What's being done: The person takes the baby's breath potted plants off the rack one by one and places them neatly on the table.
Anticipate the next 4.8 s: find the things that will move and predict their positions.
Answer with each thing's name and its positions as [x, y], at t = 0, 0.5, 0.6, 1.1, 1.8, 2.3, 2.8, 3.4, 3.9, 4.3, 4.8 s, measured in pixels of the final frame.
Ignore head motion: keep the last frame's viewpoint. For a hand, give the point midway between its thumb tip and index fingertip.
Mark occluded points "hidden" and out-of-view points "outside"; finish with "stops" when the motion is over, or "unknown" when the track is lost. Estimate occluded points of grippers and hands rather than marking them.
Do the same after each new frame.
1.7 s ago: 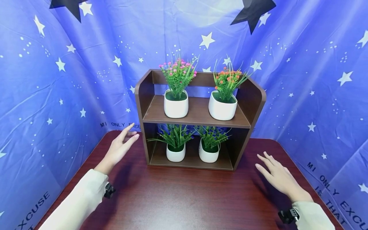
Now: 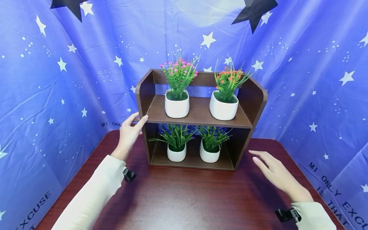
right hand: [256, 156] [253, 150] [251, 148] [248, 137] [242, 123] [237, 110] [237, 102] [233, 97] [231, 97] [226, 97] [225, 99]

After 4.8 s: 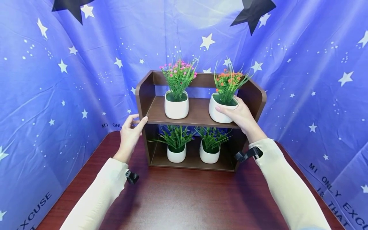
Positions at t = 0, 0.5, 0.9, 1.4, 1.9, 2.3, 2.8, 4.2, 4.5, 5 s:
orange-flowered plant in white pot: [225, 98] [228, 101] [233, 104] [236, 108] [239, 112] [245, 117] [251, 124] [265, 160] [270, 168] [277, 177]
right hand: [224, 100] [226, 102] [230, 107] [238, 110] [241, 116] [246, 121] [254, 129] [267, 166] [273, 173] [279, 181]

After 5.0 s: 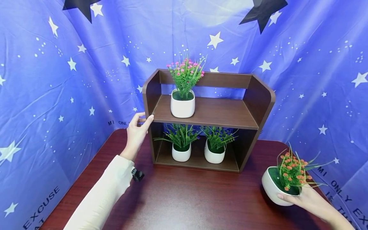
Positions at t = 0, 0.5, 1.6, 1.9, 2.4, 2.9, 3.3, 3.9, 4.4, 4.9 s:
orange-flowered plant in white pot: [285, 180] [290, 185] [296, 188] stops
right hand: [286, 183] [291, 188] [297, 194] [299, 192] unknown

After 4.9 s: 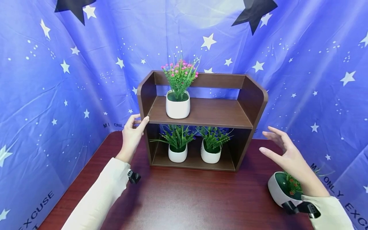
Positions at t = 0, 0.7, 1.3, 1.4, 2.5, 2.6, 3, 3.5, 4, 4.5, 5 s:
right hand: [269, 139] [246, 129] [226, 121] [221, 118] [194, 104] [192, 102] [186, 99] [183, 96] stops

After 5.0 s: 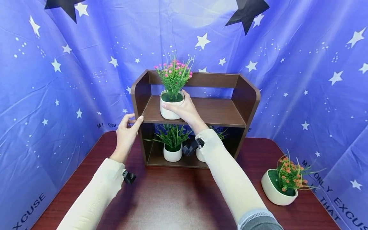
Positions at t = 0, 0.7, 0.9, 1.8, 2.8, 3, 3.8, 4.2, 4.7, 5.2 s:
pink-flowered plant in white pot: [173, 93] [172, 95] [173, 97] [179, 102] [195, 111] [198, 115] [213, 130] [220, 134] [226, 145] [236, 155]
right hand: [176, 96] [175, 98] [177, 100] [182, 106] [196, 119] [199, 123] [209, 141] [217, 145] [225, 154] [237, 162]

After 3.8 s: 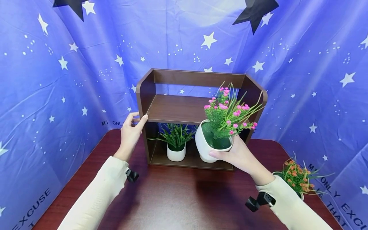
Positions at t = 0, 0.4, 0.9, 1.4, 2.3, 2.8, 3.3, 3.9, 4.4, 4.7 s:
pink-flowered plant in white pot: [218, 130] [225, 135] [231, 147] [241, 157] [250, 173] [250, 177] stops
right hand: [214, 142] [222, 146] [229, 156] [242, 164] [249, 180] [252, 183] [252, 182] [255, 183] [257, 182] [261, 181]

